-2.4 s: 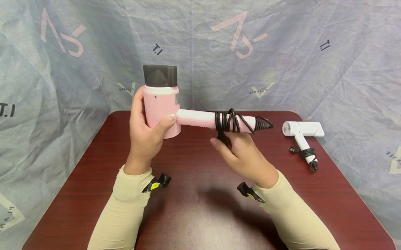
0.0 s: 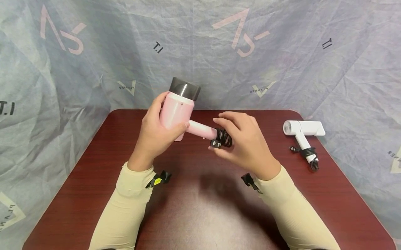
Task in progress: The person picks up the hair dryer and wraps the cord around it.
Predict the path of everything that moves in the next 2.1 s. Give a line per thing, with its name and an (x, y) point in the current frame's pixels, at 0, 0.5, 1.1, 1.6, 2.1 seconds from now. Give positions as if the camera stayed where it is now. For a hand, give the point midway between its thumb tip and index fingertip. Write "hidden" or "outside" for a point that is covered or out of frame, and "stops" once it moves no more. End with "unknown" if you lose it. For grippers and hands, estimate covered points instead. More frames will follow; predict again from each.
pink hair dryer with black cord: (190, 126) (194, 131) (208, 134) (251, 129) (264, 131)
left hand: (178, 107) (185, 111) (189, 113) (192, 118) (192, 121)
right hand: (214, 133) (208, 143) (223, 146) (255, 142) (268, 144)

